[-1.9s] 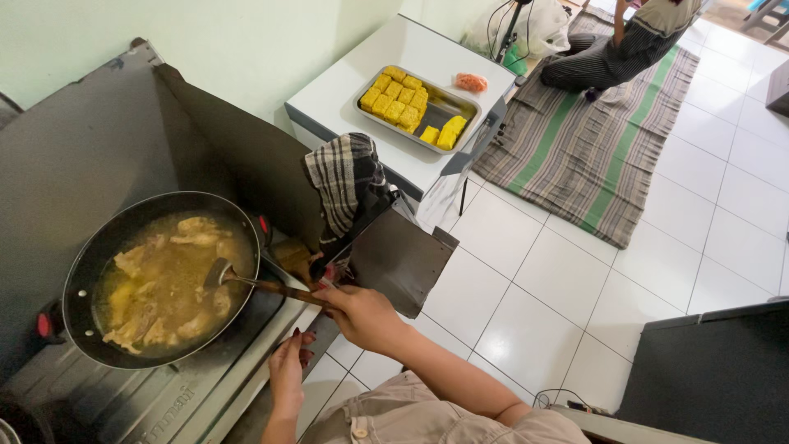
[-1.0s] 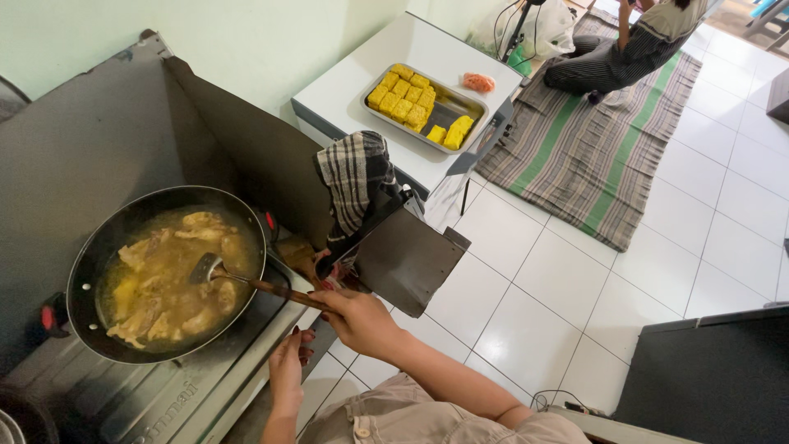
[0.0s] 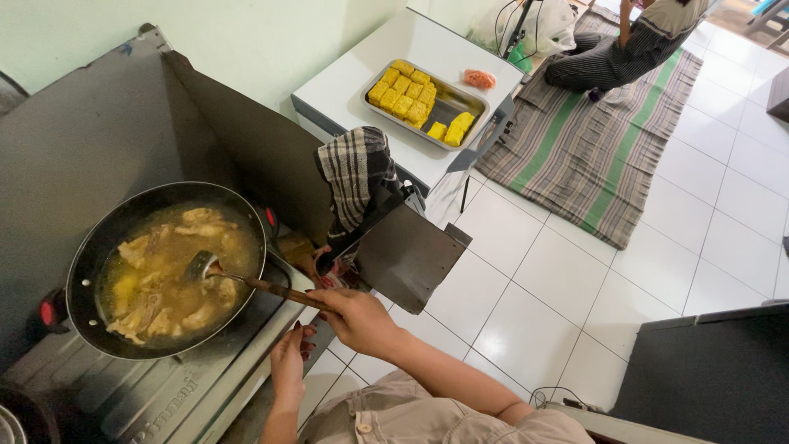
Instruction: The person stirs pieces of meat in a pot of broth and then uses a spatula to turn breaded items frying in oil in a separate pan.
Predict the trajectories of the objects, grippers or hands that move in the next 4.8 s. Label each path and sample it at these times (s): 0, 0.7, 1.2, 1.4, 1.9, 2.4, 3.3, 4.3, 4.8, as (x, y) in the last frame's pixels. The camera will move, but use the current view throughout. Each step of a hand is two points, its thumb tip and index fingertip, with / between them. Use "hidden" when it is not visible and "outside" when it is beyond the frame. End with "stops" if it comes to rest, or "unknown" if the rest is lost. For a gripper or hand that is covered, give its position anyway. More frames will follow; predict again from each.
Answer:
metal spatula with wooden handle: (255, 282) (254, 285) (252, 287) (252, 288) (247, 285) (236, 289) (226, 290) (226, 266) (225, 269)
left hand: (298, 326)/(312, 332) (299, 326)/(312, 331) (300, 327)/(312, 330) (300, 326)/(312, 329) (299, 326)/(311, 332) (284, 329)/(299, 333) (284, 335)/(297, 338) (278, 345)/(278, 337) (276, 350)/(273, 349)
right hand: (324, 316)/(309, 293) (324, 317)/(309, 294) (323, 318)/(307, 295) (323, 318)/(307, 296) (319, 318)/(302, 294) (305, 324)/(290, 299) (295, 328)/(281, 302) (290, 296)/(274, 272) (284, 296)/(272, 276)

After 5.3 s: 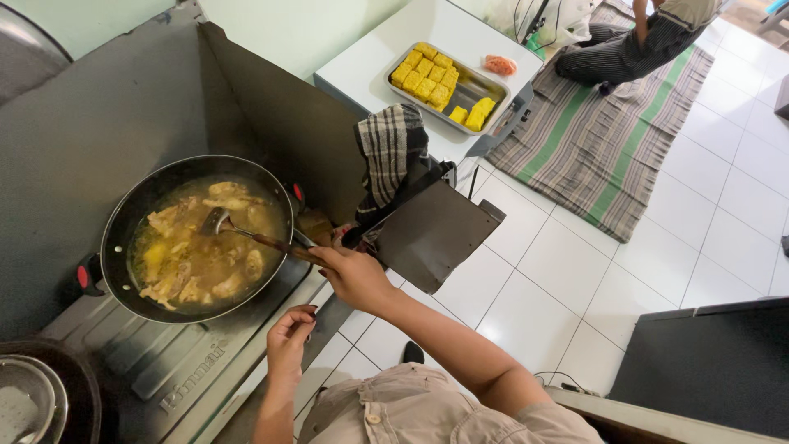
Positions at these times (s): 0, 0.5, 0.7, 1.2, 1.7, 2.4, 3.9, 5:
metal spatula with wooden handle: (268, 241) (262, 240) (259, 242) (274, 241) (279, 247) (267, 250) (293, 253) (274, 252)
left hand: (312, 322)/(310, 321) (314, 323)/(312, 322) (313, 323)/(312, 322) (312, 325)/(311, 320) (308, 320)/(312, 315) (312, 318)/(319, 315) (332, 317)/(338, 311) (322, 318)/(327, 312)
right hand: (324, 272)/(311, 250) (322, 274)/(308, 252) (318, 274)/(307, 253) (336, 261)/(324, 247) (337, 263)/(320, 247) (329, 285)/(317, 268) (353, 281)/(341, 263) (332, 283)/(320, 265)

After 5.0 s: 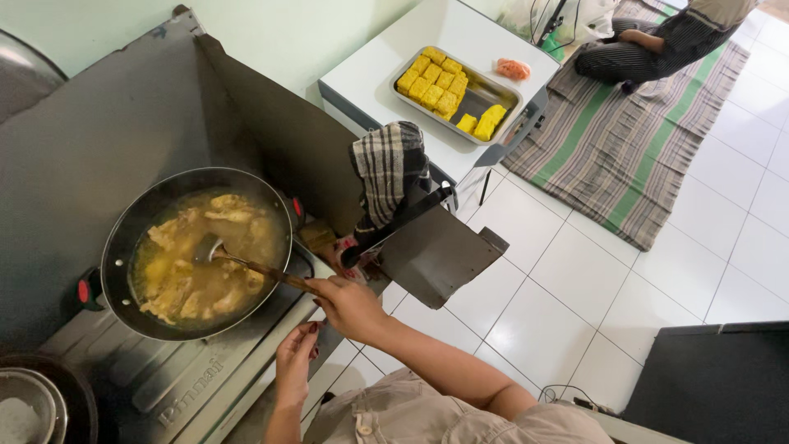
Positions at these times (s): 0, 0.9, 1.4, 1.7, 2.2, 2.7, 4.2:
metal spatula with wooden handle: (261, 269) (242, 265) (268, 270) (266, 274) (260, 267) (261, 266) (288, 278)
right hand: (319, 301)/(308, 282) (294, 301)/(284, 281) (318, 304)/(310, 285) (315, 304)/(306, 285) (309, 298)/(298, 278) (320, 303)/(309, 282) (337, 300)/(326, 284)

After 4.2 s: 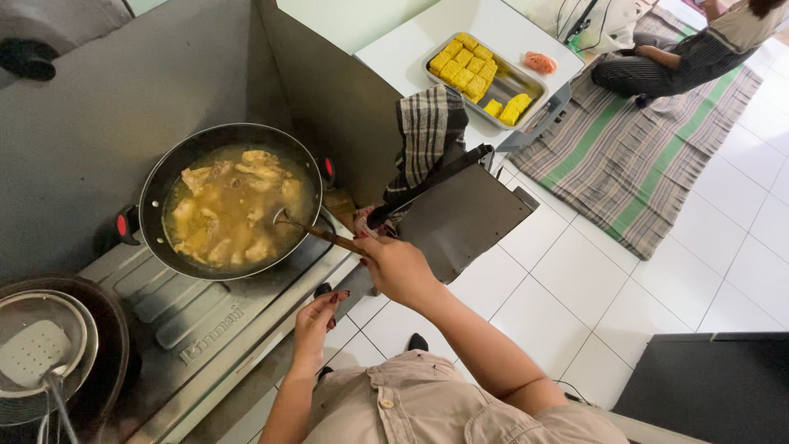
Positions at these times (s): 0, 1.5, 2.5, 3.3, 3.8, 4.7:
metal spatula with wooden handle: (320, 233) (313, 236) (252, 209) (275, 230) (275, 230) (342, 196)
right hand: (367, 259)/(357, 243) (360, 283)/(350, 248) (302, 227)/(292, 213) (333, 245)/(319, 231) (325, 252)/(316, 238) (395, 220)/(385, 206)

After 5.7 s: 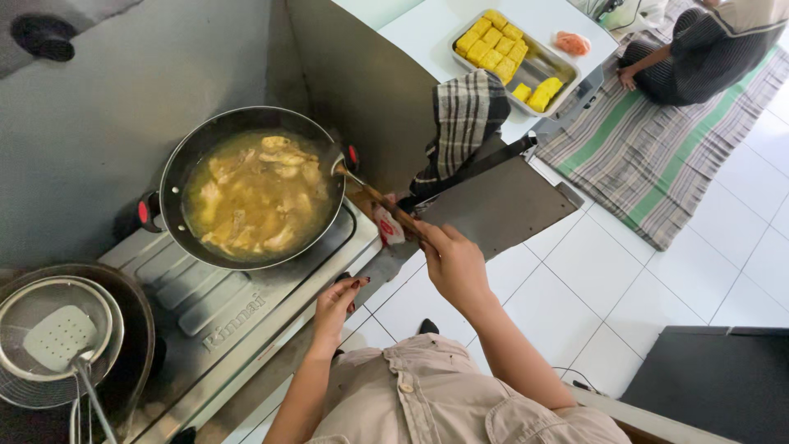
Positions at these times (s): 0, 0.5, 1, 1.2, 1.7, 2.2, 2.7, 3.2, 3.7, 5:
metal spatula with wooden handle: (376, 195) (372, 197) (355, 205) (350, 205) (329, 201) (362, 211) (347, 208) (317, 217) (339, 220) (354, 205)
left hand: (356, 285)/(364, 282) (362, 286)/(370, 284) (364, 286)/(372, 282) (356, 285)/(364, 281) (336, 285)/(344, 278) (324, 274)/(332, 267) (324, 277)/(333, 270) (324, 279)/(332, 272) (330, 277)/(338, 272) (345, 268)/(352, 263)
right hand: (425, 244)/(418, 222) (423, 249)/(415, 228) (399, 247)/(389, 228) (399, 248)/(389, 229) (376, 247)/(371, 228) (412, 253)/(402, 234) (395, 248)/(387, 230) (366, 255)/(359, 236) (386, 250)/(376, 235) (407, 244)/(395, 224)

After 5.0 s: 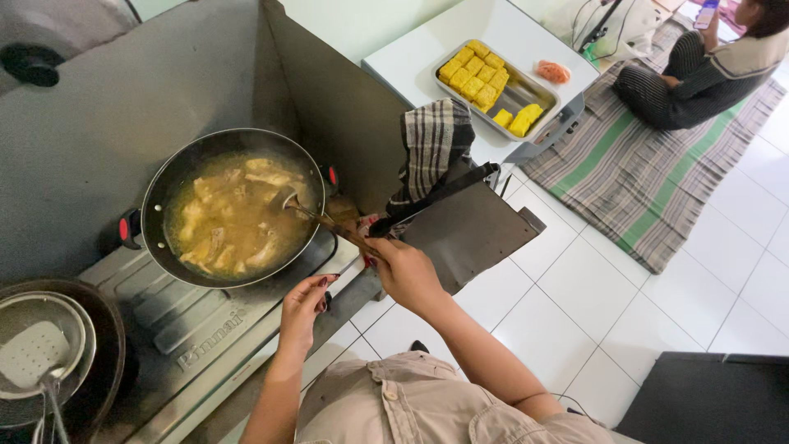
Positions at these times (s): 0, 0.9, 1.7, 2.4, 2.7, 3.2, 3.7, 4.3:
metal spatula with wooden handle: (327, 222) (329, 215) (324, 213) (325, 212) (323, 213) (307, 216) (298, 209) (311, 224)
right hand: (379, 260)/(368, 241) (375, 261)/(366, 240) (374, 259)/(366, 239) (370, 259)/(364, 237) (368, 259)/(362, 238) (354, 253)/(346, 235) (342, 248)/(338, 232) (356, 259)/(348, 241)

